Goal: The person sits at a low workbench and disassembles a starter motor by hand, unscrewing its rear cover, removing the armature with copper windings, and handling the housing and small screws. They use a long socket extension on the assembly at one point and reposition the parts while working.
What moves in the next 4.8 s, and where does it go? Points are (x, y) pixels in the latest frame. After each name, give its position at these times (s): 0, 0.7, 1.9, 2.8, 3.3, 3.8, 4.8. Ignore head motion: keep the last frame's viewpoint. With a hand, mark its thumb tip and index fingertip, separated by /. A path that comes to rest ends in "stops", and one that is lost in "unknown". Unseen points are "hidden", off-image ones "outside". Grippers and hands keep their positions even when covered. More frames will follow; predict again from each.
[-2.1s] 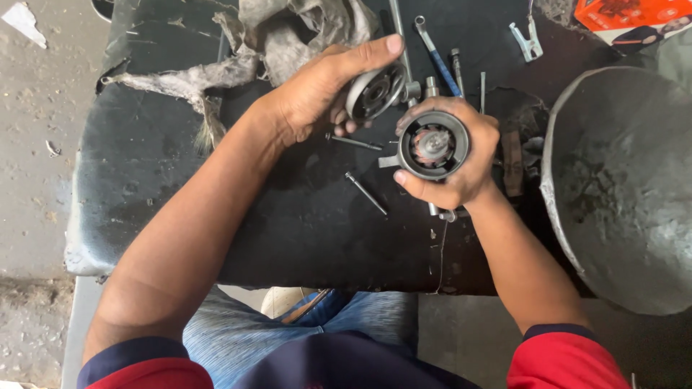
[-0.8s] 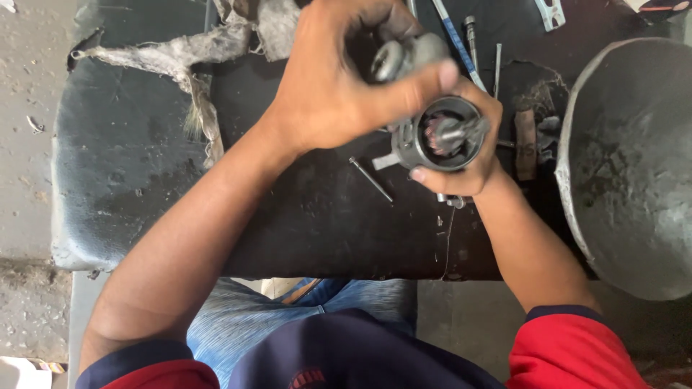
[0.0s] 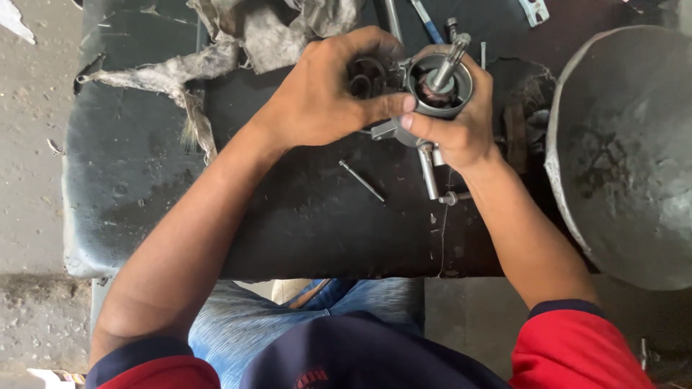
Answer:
cylindrical starter motor housing with armature: (432, 95) (409, 117) (411, 136) (419, 128) (416, 130) (424, 122) (417, 114)
round grey metal motor end cover: (368, 79) (331, 50) (367, 61) (380, 73) (380, 79) (383, 73) (431, 57)
flat metal washer: (399, 73) (376, 34) (364, 65) (386, 68) (381, 78) (382, 72) hidden
left hand: (402, 97)/(394, 59) (370, 43)/(378, 24) (350, 46)/(372, 23) (377, 86)/(390, 41) (372, 77)/(388, 46) (378, 82)/(397, 38) (392, 81)/(430, 31)
right hand: (411, 118)/(415, 71) (391, 153)/(390, 86) (400, 147)/(382, 67) (390, 133)/(413, 62) (390, 138)/(402, 72) (395, 133)/(416, 57) (391, 122)/(471, 20)

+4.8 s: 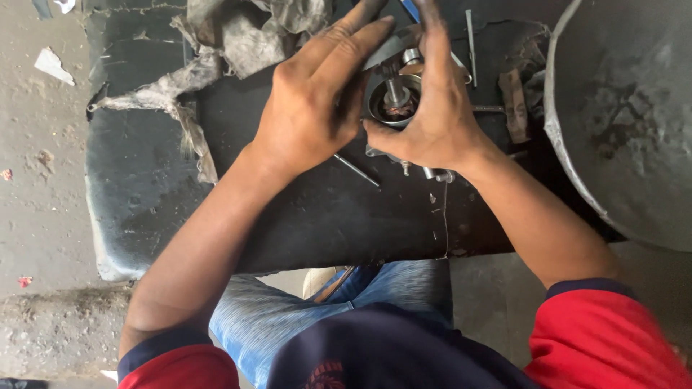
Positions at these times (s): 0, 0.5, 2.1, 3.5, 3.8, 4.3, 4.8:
cylindrical starter motor housing with armature: (394, 106) (398, 110) (406, 111) (398, 142) (392, 140) (367, 147) (354, 147)
round grey metal motor end cover: (391, 48) (408, 72) (413, 75) (367, 109) (360, 111) (342, 105) (355, 113)
left hand: (359, 78)/(380, 22) (371, 101)/(407, 56) (394, 87)/(393, 73) (359, 129)/(344, 81) (353, 138)/(341, 90) (344, 127)/(331, 92) (354, 140)/(349, 93)
right hand: (373, 118)/(428, 0) (367, 123)/(431, 9) (425, 139)/(407, 69) (392, 175)/(361, 64) (378, 178)/(356, 69) (377, 174)/(388, 53) (357, 162)/(373, 57)

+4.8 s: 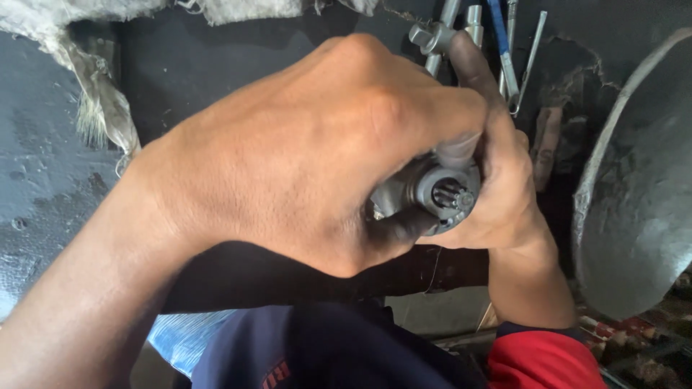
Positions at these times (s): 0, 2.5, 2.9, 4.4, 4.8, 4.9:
cylindrical starter motor housing with armature: (391, 199) (421, 191) (417, 173) (433, 186) (420, 193) (422, 188)
round grey metal motor end cover: (438, 192) hidden (463, 195) (450, 135) (454, 150) (461, 144)
right hand: (378, 199)/(488, 82) (418, 221)/(425, 148) (408, 216)/(415, 153) (423, 234)/(436, 141) (417, 235)/(415, 175) (416, 225)/(418, 176)

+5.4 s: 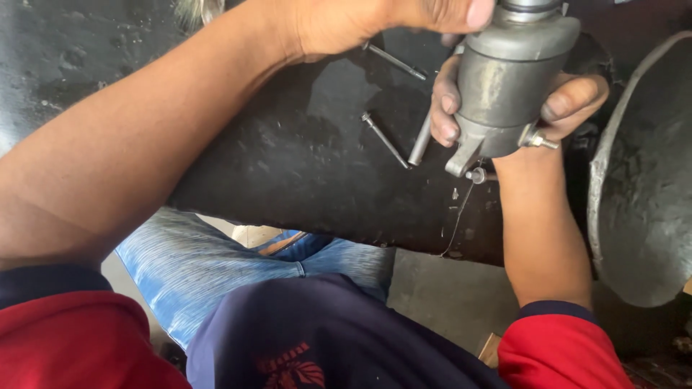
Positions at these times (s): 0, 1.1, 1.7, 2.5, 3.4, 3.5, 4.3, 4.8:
cylindrical starter motor housing with armature: (500, 99) (467, 112) (438, 141) (359, 73) (394, 100) (393, 99) (393, 101) (390, 105)
round grey metal motor end cover: (523, 35) (491, 50) (445, 120) (368, 24) (418, 75) (416, 74) (416, 76) (412, 85)
long steel through-bolt: (386, 140) (386, 140) (407, 144) (439, 150) (464, 108) (461, 106) (426, 103) (421, 117)
left hand: (474, 14)/(462, 30) (456, 85)/(466, 3) (393, 169)/(479, 89) (341, 76)/outside (374, 117)/(448, 32) (373, 116)/(447, 34) (373, 123)/(455, 47) (364, 137)/(447, 51)
right hand: (564, 102)/(466, 33) (517, 136)/(450, 56) (420, 175)/outside (468, 147)/(469, 104) (468, 123)/(528, 100) (465, 121)/(526, 98) (424, 126)/(432, 101) (425, 136)/(428, 113)

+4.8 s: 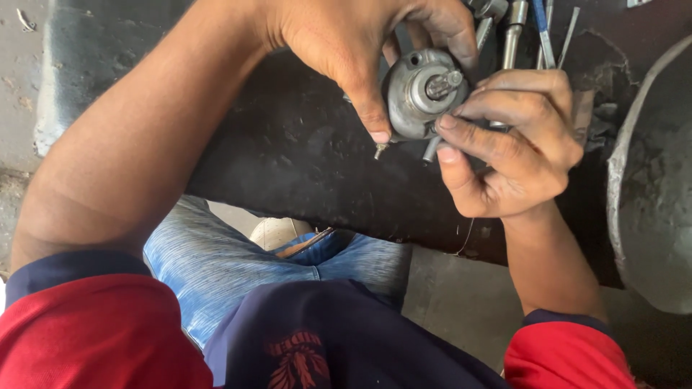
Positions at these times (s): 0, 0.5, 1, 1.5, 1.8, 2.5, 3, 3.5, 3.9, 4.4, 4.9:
long steel through-bolt: (436, 126) (440, 121) (428, 129) (430, 127) (416, 135) (436, 112) (427, 124) (432, 125) (440, 119) (431, 118) (438, 122)
left hand: (378, 142)/(461, 60) (382, 140)/(465, 69) (377, 138)/(469, 81) (375, 152)/(454, 75) (370, 151)/(456, 91) (371, 151)/(436, 48) (370, 144)/(448, 79) (376, 148)/(457, 71) (379, 148)/(457, 67) (381, 147)/(459, 73) (392, 143)/(466, 57)
right hand: (438, 142)/(441, 119) (435, 133)/(445, 115) (421, 137)/(432, 117) (428, 126)/(448, 110) (423, 128)/(431, 119) (439, 108)/(451, 94) (426, 123)/(442, 112) (438, 126)/(451, 108) (430, 129)/(452, 104) (427, 124)/(442, 107) (436, 124)/(449, 111)

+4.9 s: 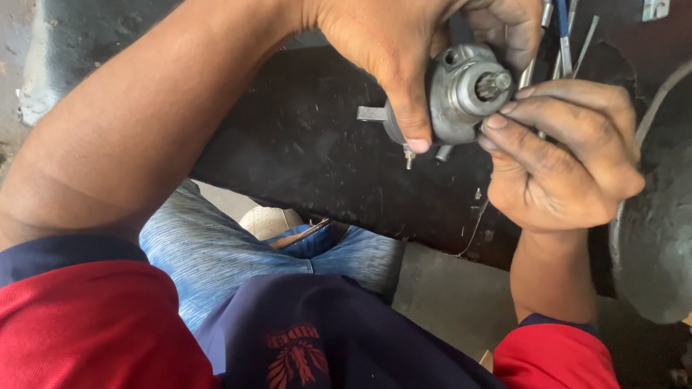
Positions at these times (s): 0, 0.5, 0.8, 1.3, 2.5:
cylindrical starter motor housing with armature: (432, 110) (447, 130) (430, 117) (466, 103) (465, 115)
round grey metal motor end cover: (469, 94) (485, 119) (495, 92) (491, 98) (490, 108)
long steel through-bolt: (481, 130) (498, 158) (509, 136) hidden hidden
left hand: (424, 145)/(515, 64) (432, 175)/(519, 99) (444, 149)/(531, 78) (446, 145)/(528, 84) (454, 160)/(515, 80)
right hand: (470, 130)/(487, 118) (486, 160)/(498, 153) (503, 135)/(509, 129) (502, 163)/(504, 159) (512, 165)/(527, 136)

